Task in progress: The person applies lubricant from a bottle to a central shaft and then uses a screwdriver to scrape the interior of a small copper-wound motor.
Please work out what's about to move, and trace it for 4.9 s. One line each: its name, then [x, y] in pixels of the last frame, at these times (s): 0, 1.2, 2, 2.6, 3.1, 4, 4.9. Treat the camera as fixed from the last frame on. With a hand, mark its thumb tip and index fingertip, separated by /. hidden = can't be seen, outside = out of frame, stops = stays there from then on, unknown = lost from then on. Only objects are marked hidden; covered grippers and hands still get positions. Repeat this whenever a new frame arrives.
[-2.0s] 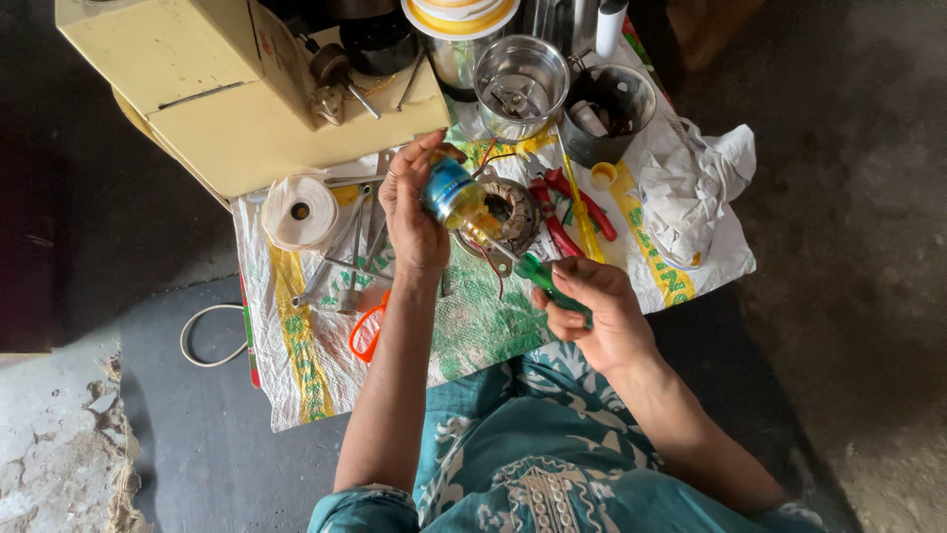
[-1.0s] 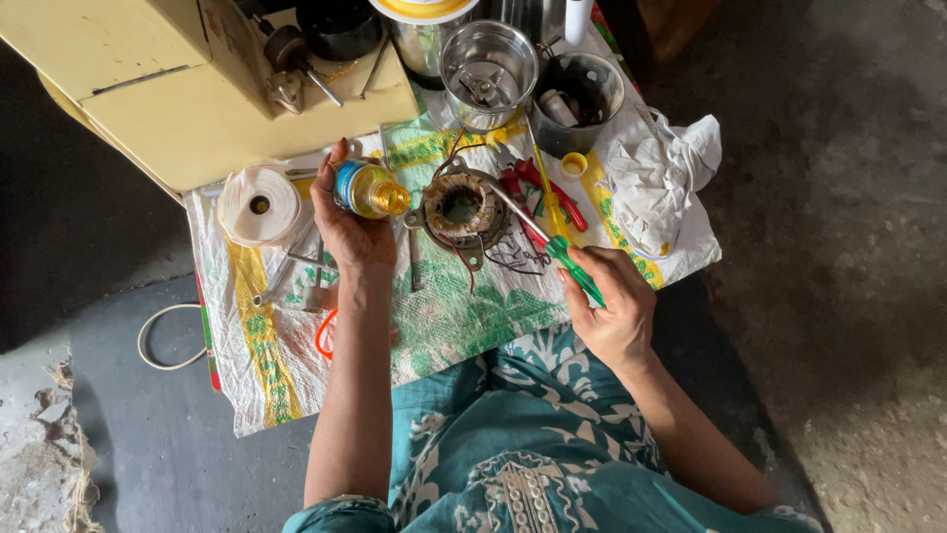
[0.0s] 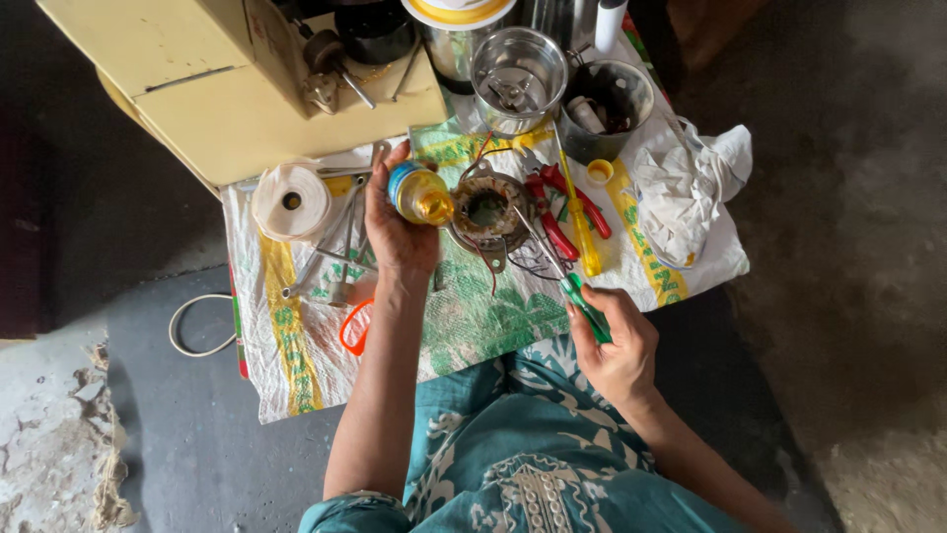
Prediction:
small oil bottle with blue label: [419, 192] [467, 191] [459, 180] [447, 175] [457, 169] [468, 139] [457, 123]
green-handled screwdriver: [570, 283] [585, 270] [582, 268] [580, 267] stops
left hand: [373, 168]/[394, 149] [506, 200]/[482, 146] [495, 191]/[467, 134] [481, 180]/[447, 128] [489, 172]/[465, 121] [500, 150]/[485, 90] [491, 138]/[466, 77]
right hand: [572, 306]/[583, 291] [598, 288]/[601, 274] [595, 286]/[599, 272] [595, 286]/[598, 270] [592, 284]/[597, 270] stops

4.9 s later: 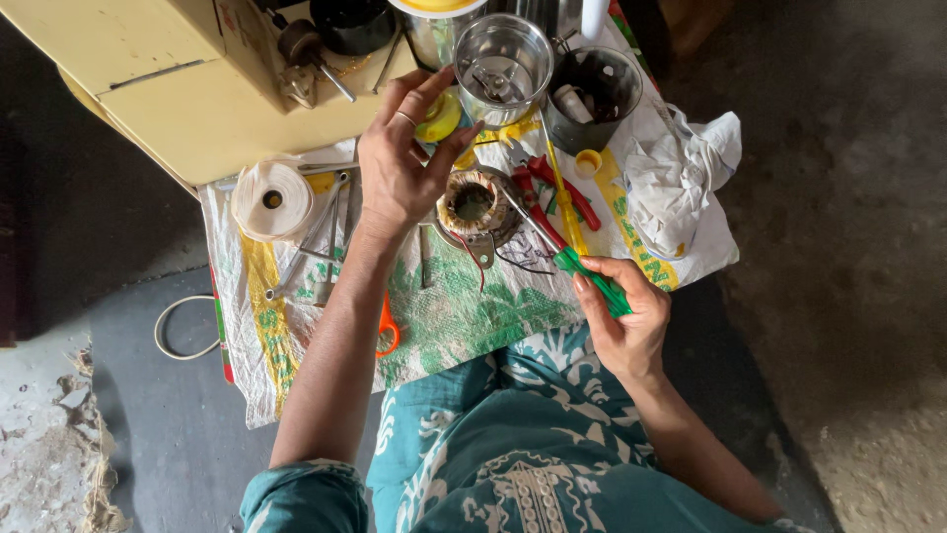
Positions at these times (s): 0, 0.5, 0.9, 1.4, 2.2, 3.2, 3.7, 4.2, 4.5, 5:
small oil bottle with blue label: [440, 118] [425, 133] [421, 141] [422, 143] [427, 144] [422, 143] [407, 145] [394, 158] [411, 177] [415, 187]
green-handled screwdriver: [567, 259] [565, 263] [572, 279] [571, 281] [554, 269] [534, 244] [549, 254] [546, 259] [548, 251] [573, 257]
left hand: [476, 134]/[447, 71] [463, 140]/[429, 79] [448, 144]/[411, 87] [447, 146]/[410, 91] [449, 147]/[417, 90] [445, 142]/[410, 87] [423, 134]/[388, 94] [403, 144]/[368, 104] [428, 171]/[394, 124] [444, 190]/[407, 137]
right hand: [580, 278]/[587, 263] [576, 281]/[584, 259] [578, 300]/[586, 282] [581, 301]/[585, 287] [584, 270]/[571, 273] [548, 265]/[547, 243] [562, 276]/[558, 253] [564, 282]/[557, 258] [562, 275]/[562, 252] [588, 281]/[587, 258]

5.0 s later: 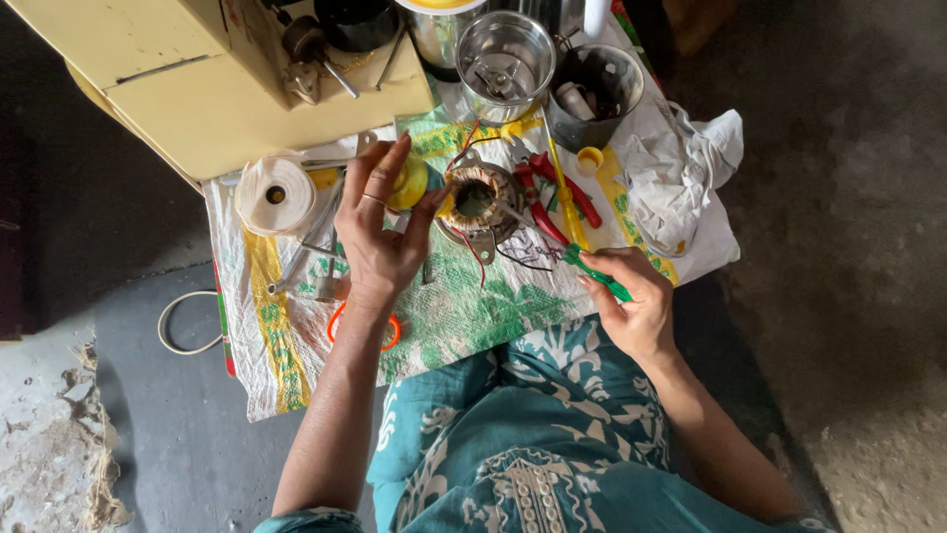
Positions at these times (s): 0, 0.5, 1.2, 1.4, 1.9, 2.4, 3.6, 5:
small oil bottle with blue label: [413, 185] [424, 183] [432, 126] [484, 105] [472, 117] [451, 136] [459, 132] [480, 122]
green-handled screwdriver: [571, 255] [438, 130] [382, 137] [366, 139] stops
left hand: [442, 188]/[404, 135] [452, 192]/[413, 135] [472, 150]/[346, 57] [344, 148]/[338, 137] [394, 197]/[384, 184] stops
right hand: [587, 278]/[586, 255] [462, 127]/[451, 119] [428, 178]/[406, 109] [459, 156]/[480, 80] [448, 176]/[467, 112] [439, 178]/[458, 114] [447, 176]/[464, 111] [457, 172]/[478, 105]

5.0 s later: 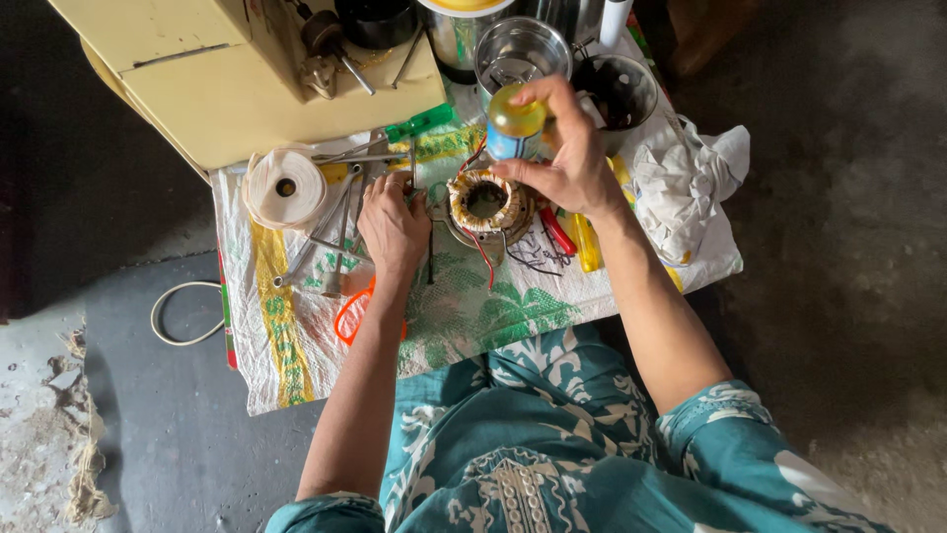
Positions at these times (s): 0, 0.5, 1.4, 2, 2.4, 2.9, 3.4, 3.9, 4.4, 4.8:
small oil bottle with blue label: [513, 124] [521, 127] [532, 117] [528, 123] [535, 107] [551, 112] [554, 139] [561, 158] [553, 180] [547, 195]
right hand: [488, 172]/[513, 108] [494, 174]/[522, 109] [501, 160]/[534, 96] [498, 162]/[532, 98] [500, 150]/[539, 88] [509, 148]/[552, 93] [518, 177]/[561, 119] [523, 199]/[570, 141] [524, 223]/[569, 160] [527, 234]/[544, 165]

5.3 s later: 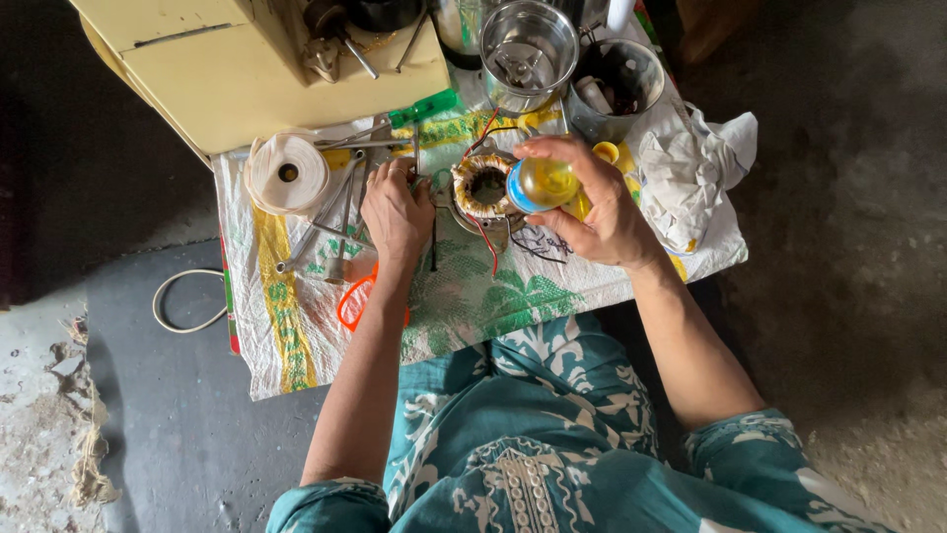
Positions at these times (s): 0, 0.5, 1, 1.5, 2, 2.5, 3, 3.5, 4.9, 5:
small oil bottle with blue label: [539, 184] [518, 185] [492, 195] [487, 189] [465, 179] [463, 152] [481, 120] [482, 109] [449, 143] [451, 120]
right hand: [522, 224]/[523, 157] [509, 226]/[499, 151] [491, 233]/[475, 159] [477, 233]/[473, 155] [456, 226]/[449, 146] [463, 203]/[448, 117] [464, 182]/[453, 93] [472, 171]/[464, 78] [459, 187]/[413, 107] [461, 179]/[421, 95]

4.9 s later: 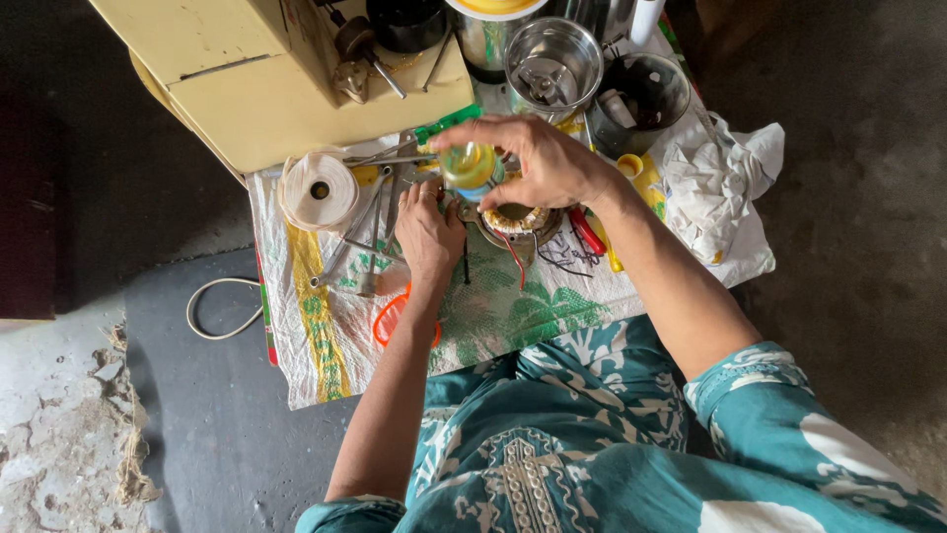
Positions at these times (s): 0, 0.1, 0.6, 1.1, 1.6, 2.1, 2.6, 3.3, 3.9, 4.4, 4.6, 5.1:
small oil bottle with blue label: [471, 169] [472, 147] [478, 152] [477, 165] [476, 166] [466, 135] [465, 151] [470, 127] [472, 141] [478, 158] [472, 159] [476, 141]
right hand: [480, 210]/[436, 137] [482, 202]/[443, 126] [486, 200]/[452, 125] [484, 207]/[444, 134] [486, 206]/[453, 129] [470, 190]/[439, 104] [470, 192]/[425, 113] [466, 190]/[443, 99] [467, 195]/[449, 104] [476, 201]/[450, 120] stops

